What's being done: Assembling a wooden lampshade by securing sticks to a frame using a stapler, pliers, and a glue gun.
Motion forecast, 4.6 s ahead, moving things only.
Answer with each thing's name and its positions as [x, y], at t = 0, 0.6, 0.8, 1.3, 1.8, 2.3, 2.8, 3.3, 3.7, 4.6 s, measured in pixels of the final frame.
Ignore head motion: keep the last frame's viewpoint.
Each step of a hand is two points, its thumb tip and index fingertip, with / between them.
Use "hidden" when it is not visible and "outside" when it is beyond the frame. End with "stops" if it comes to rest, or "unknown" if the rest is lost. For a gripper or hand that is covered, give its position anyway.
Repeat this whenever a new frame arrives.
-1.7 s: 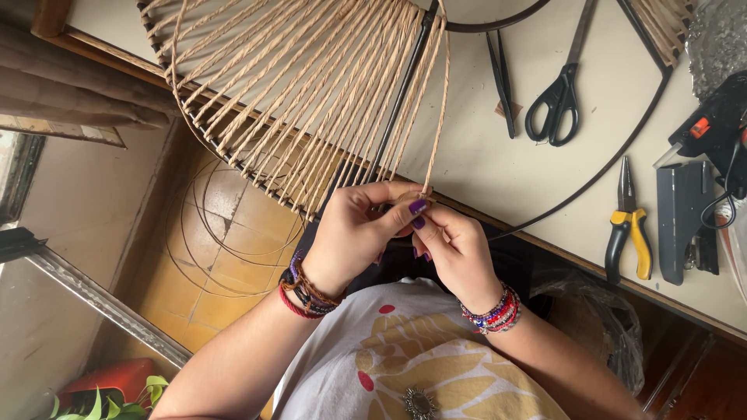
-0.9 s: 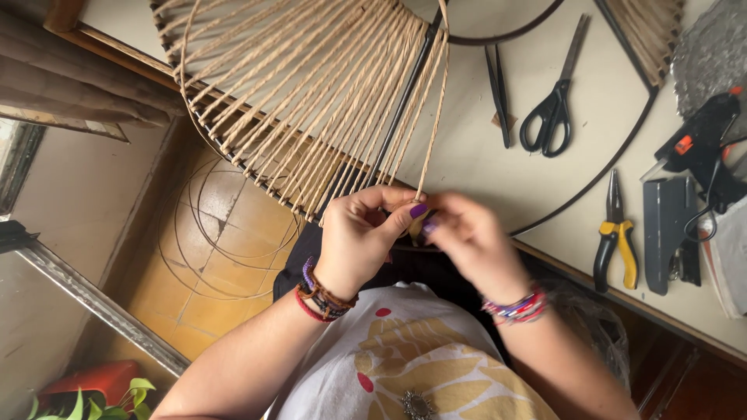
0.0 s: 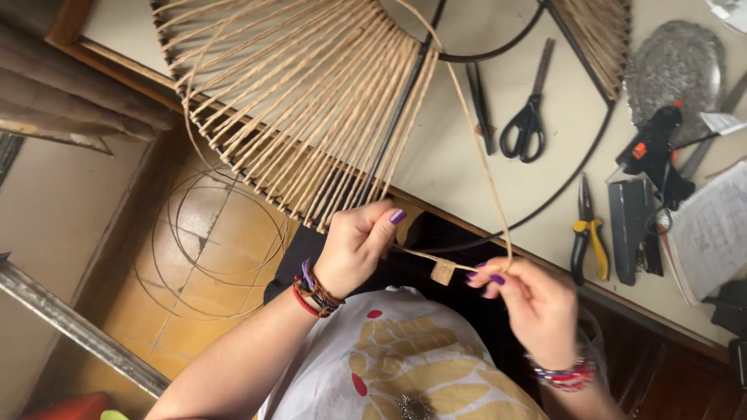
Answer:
tan twisted paper cord: [476, 270] [464, 302] [459, 304] [454, 301] [440, 295] [436, 292] [434, 286] [436, 288] [445, 285] [435, 288]
left hand: [397, 213]/[382, 244] [424, 283]/[388, 308] [418, 279]/[422, 279] [434, 278]/[430, 279] [440, 301]/[430, 275] [439, 294]/[426, 272] [438, 289]/[428, 267] [442, 291]/[436, 274] [440, 294]/[433, 270] [430, 285]/[421, 259]
right hand: [500, 271]/[484, 267] [475, 307]/[463, 304] [469, 311]/[461, 307] [471, 326]/[464, 321] [445, 332]/[440, 329] [453, 277]/[455, 268] [441, 279]/[445, 282] [428, 270]/[440, 281] [440, 270]/[451, 279] [517, 133]/[535, 134]

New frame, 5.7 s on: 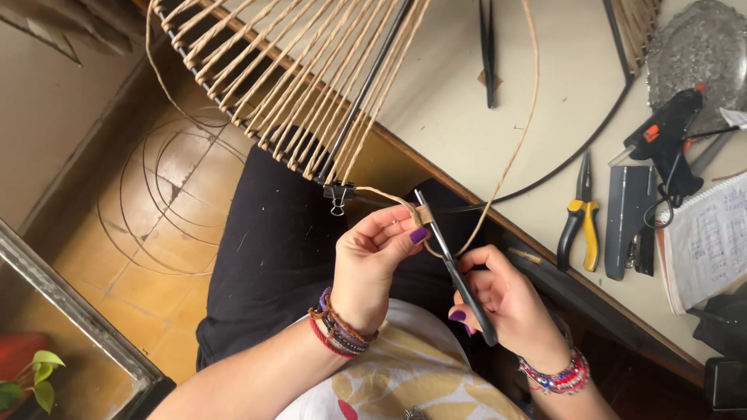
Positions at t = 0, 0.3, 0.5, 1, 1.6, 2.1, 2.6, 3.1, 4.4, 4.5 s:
tan twisted paper cord: [424, 236] [421, 236] [421, 236] [421, 234] [416, 241] [404, 237] [403, 234] [409, 233] [420, 241] [418, 243]
black-handled scissors: [451, 264] [444, 261] [441, 256] [438, 254] [507, 210] [487, 128] stops
black and orange glue gun: [666, 136] [666, 136] [666, 136] [666, 136] [666, 136] [666, 136] [673, 128] [706, 136] [552, 249] [573, 268]
left hand: [420, 234]/[412, 212] [419, 236]/[409, 214] [420, 237]/[410, 212] [420, 237]/[411, 211] [414, 233]/[405, 210] [395, 224]/[384, 201] [390, 221]/[381, 202] [398, 221]/[388, 202] [413, 227]/[408, 201] [410, 227]/[405, 202]
right hand: [448, 316]/[460, 277] [441, 304]/[456, 265] [436, 299]/[466, 271] [432, 295]/[462, 274] [525, 259]/[526, 225] [524, 152]/[529, 132] [669, 173]/[710, 127] [695, 164]/[721, 147] [567, 261]/[589, 255] [584, 287]/[614, 278]

